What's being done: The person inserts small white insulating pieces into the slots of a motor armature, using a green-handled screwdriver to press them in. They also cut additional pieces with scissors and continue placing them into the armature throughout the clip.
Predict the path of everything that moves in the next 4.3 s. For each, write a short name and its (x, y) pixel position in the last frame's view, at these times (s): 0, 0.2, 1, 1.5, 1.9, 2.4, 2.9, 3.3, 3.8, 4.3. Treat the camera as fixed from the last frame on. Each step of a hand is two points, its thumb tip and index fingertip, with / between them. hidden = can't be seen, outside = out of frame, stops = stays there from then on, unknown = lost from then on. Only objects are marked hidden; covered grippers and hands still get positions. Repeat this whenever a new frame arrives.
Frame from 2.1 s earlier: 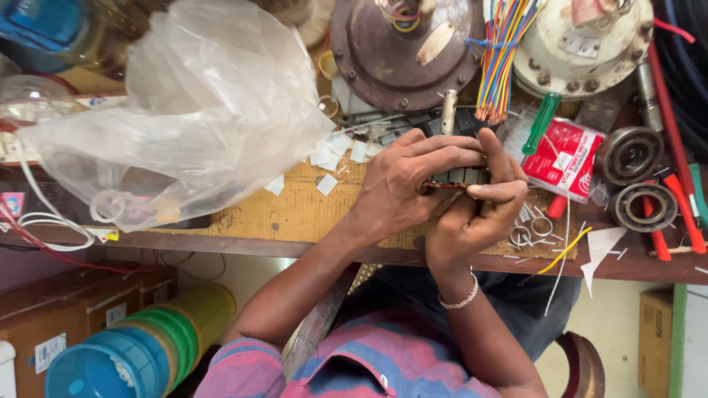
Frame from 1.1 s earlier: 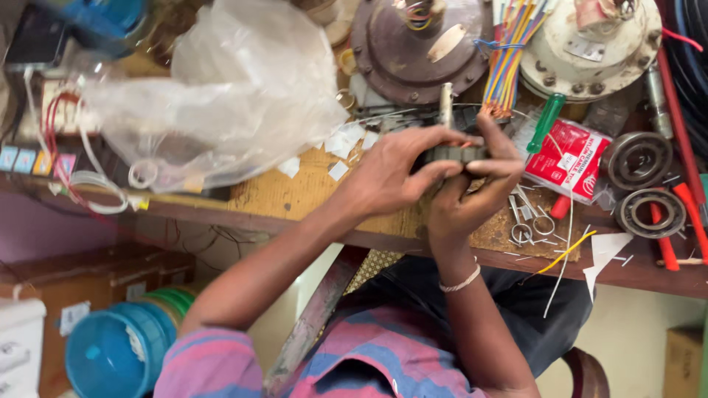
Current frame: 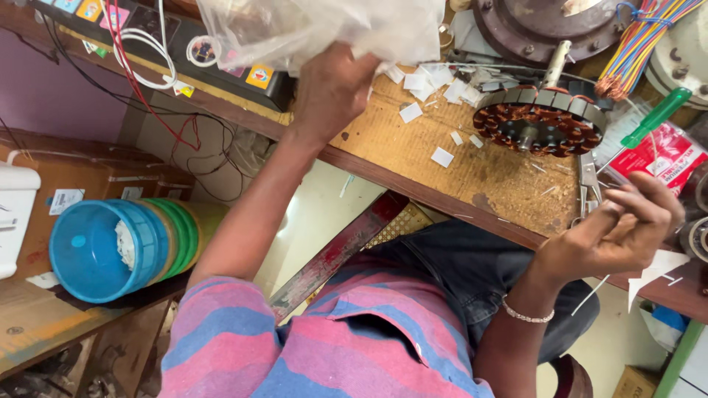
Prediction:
small white insulating piece: hidden hidden (405, 101) (433, 143) (436, 148) (442, 146) (447, 145) (467, 148) (472, 163) (473, 161)
narrow white insulating piece: hidden hidden hidden hidden hidden hidden hidden (412, 105) (439, 106) (453, 104)
left hand: (375, 70)/(382, 55) (386, 79)/(403, 66) (406, 107)/(416, 96) (416, 143)/(421, 137) (426, 148)/(428, 143) (435, 157)/(436, 154) (440, 150)/(435, 143) (433, 112)/(431, 103) (434, 121)/(430, 112) (434, 114)/(430, 88)
right hand: (614, 199)/(612, 198) (603, 196)/(602, 198) (481, 170)/(481, 156) (441, 144)/(451, 126) (442, 147)/(446, 135) (451, 147)/(461, 143) (454, 150)/(473, 131) (473, 156)/(481, 152) (481, 165)/(501, 168) (480, 167)/(498, 171)

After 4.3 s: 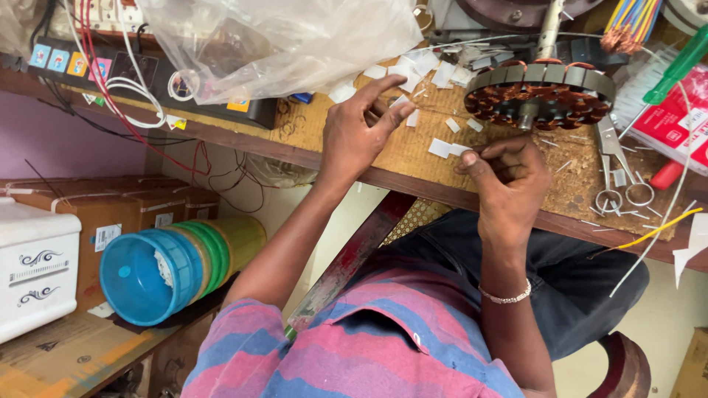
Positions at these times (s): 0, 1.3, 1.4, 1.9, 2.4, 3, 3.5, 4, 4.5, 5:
steel scissors: (613, 158) (629, 169) (646, 175) hidden hidden hidden (571, 297) (606, 314) (561, 335) (548, 336)
small white insulating piece: (459, 149) (512, 180) (532, 183) (579, 198) (583, 174) (614, 294) (644, 278) (672, 290) (648, 333) (624, 333)
left hand: (408, 110)/(400, 85) (499, 177)/(511, 172) (520, 183)/(531, 176) (568, 195)/(574, 191) (575, 169)/(579, 163) (600, 281)/(604, 284) (636, 264)/(634, 271) (661, 274)/(666, 278) (637, 326)/(640, 322) (629, 325)/(622, 323)
right hand: (468, 154)/(487, 154) (633, 197)/(664, 165) (662, 216)/(686, 187) (601, 261)/(627, 239) (570, 275)/(576, 263) (584, 356)/(597, 332) (538, 297)/(571, 320) (555, 354)/(573, 325) (502, 346)/(513, 319) (491, 355)/(502, 311)

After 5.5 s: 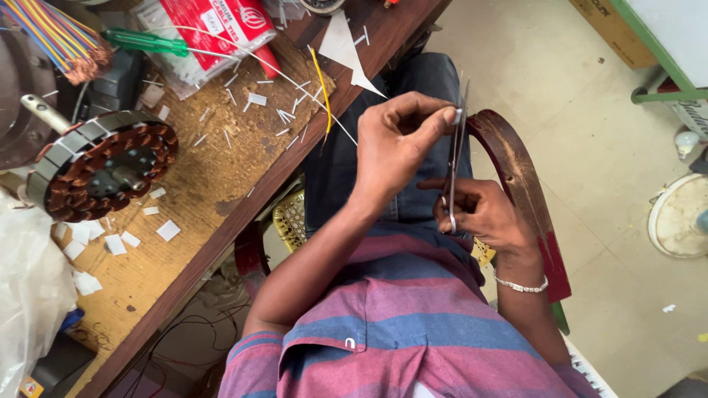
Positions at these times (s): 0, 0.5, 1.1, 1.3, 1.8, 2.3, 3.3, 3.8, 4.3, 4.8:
steel scissors: (455, 164) (456, 157) (452, 154) (449, 154) (494, 136) outside outside outside stops
small white insulating piece: (457, 116) (458, 113) (453, 112) (448, 112) (439, 103) (365, 108) (359, 122) (357, 121) (345, 129) (350, 133)
left hand: (448, 112)/(451, 111) (449, 110)/(451, 109) (444, 109)/(447, 108) (440, 108)/(442, 108) (429, 104)/(433, 91) (371, 121)/(360, 90) (356, 135)/(350, 120) (349, 149)/(340, 129) (332, 137)/(322, 124) (344, 150)/(329, 133)
right hand: (433, 224)/(420, 185) (428, 226)/(415, 182) (428, 222)/(415, 182) (429, 217)/(415, 182) (460, 189)/(455, 156) outside (369, 134)/(364, 116) (350, 123)/(361, 108) (345, 133)/(359, 119) (362, 125)/(362, 120)

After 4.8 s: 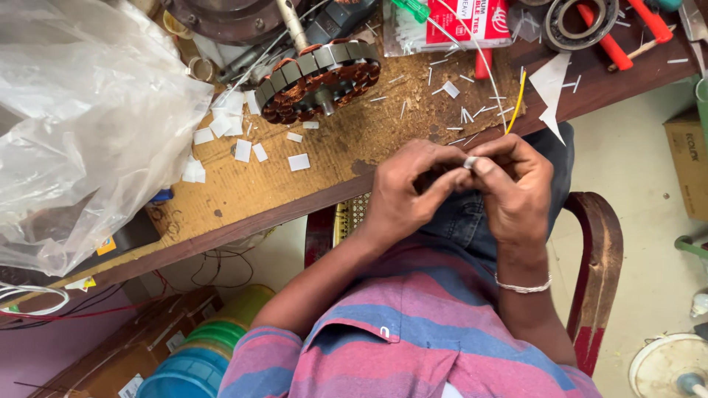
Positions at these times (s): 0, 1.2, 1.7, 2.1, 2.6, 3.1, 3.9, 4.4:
copper-wound motor armature: (319, 81) (282, 101) (271, 86) (264, 87) (262, 85) (281, 74) stops
small white insulating piece: (470, 163) (372, 105) (301, 74) (297, 82) (284, 83) (293, 73) (301, 67) (303, 72)
left hand: (461, 174)/(460, 153) (316, 117)/(270, 54) (307, 99)/(266, 48) (304, 98)/(267, 48) (285, 89)/(262, 26) (307, 82)/(289, 41) (312, 75)/(294, 37) (308, 80)/(297, 37)
right hand: (480, 161)/(480, 157) (374, 105)/(385, 95) (310, 71)/(305, 65) (302, 71)/(296, 71) (291, 75)/(283, 67) (308, 71)/(295, 64) (315, 67)/(306, 60) (316, 66)/(309, 53)

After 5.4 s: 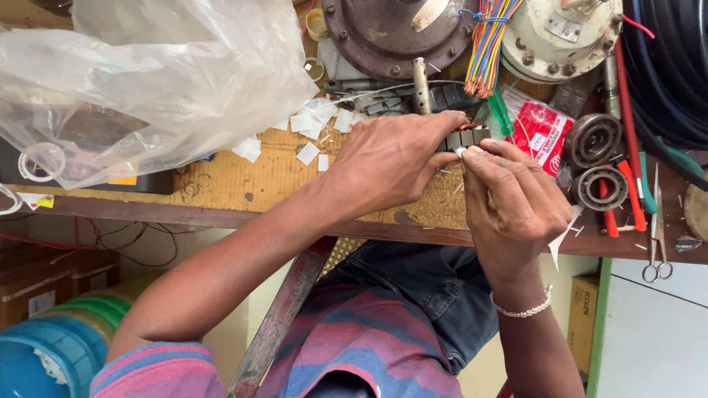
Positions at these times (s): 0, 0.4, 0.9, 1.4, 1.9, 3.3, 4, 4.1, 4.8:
copper-wound motor armature: (438, 138) (441, 140) (439, 133) (438, 137) (436, 150) (434, 190) (430, 192) (429, 191) (428, 185)
small white insulating piece: (460, 151) (461, 156) (462, 147) (460, 151) hidden (440, 206) (440, 211) (440, 212) hidden
left hand: (451, 160)/(456, 118) (454, 168)/(455, 126) (456, 154)/(456, 115) (452, 162)/(457, 121) (443, 183)/(457, 136) (439, 209)/(432, 169) (443, 213)/(431, 178) (443, 216)/(430, 180) (442, 221)/(426, 188)
right hand: (468, 157)/(473, 153) (467, 162)/(470, 157) (466, 153)/(475, 144) (467, 151)/(473, 149) (445, 173)/(478, 131) (437, 203)/(457, 172) (441, 206)/(456, 183) (440, 207)/(456, 184) (436, 210)/(450, 189)

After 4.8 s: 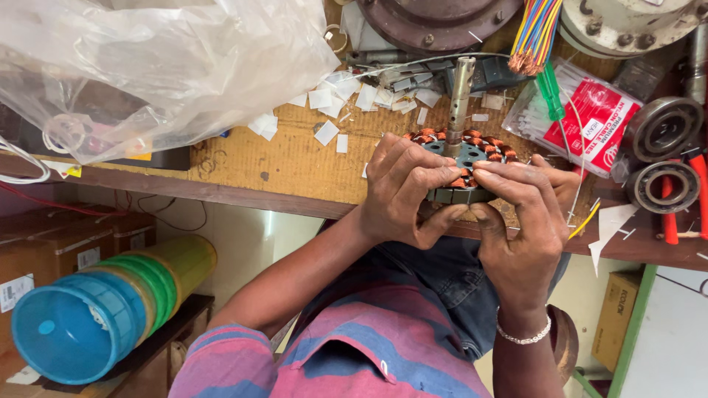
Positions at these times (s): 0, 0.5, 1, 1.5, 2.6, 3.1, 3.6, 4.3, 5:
copper-wound motor armature: (456, 168) (462, 157) (473, 149) (484, 159) (484, 135) (471, 143) stops
small white insulating piece: hidden hidden hidden hidden (541, 190) (517, 213) (495, 235) (520, 242) (548, 251)
left hand: (469, 209)/(452, 172) (482, 181)/(472, 135) (486, 168)/(494, 133) (491, 183)/(510, 144) (490, 154)/(498, 101) (441, 152)/(432, 96) (489, 253)/(502, 225) (477, 240)/(488, 233) (539, 282)/(574, 271)
right hand: (462, 196)/(480, 174) (479, 175)/(503, 129) (484, 167)/(506, 130) (492, 175)/(516, 139) (555, 196)/(570, 180) (536, 202)/(547, 190) (507, 240)/(521, 226) (495, 230)/(503, 225) (564, 262)/(618, 211)

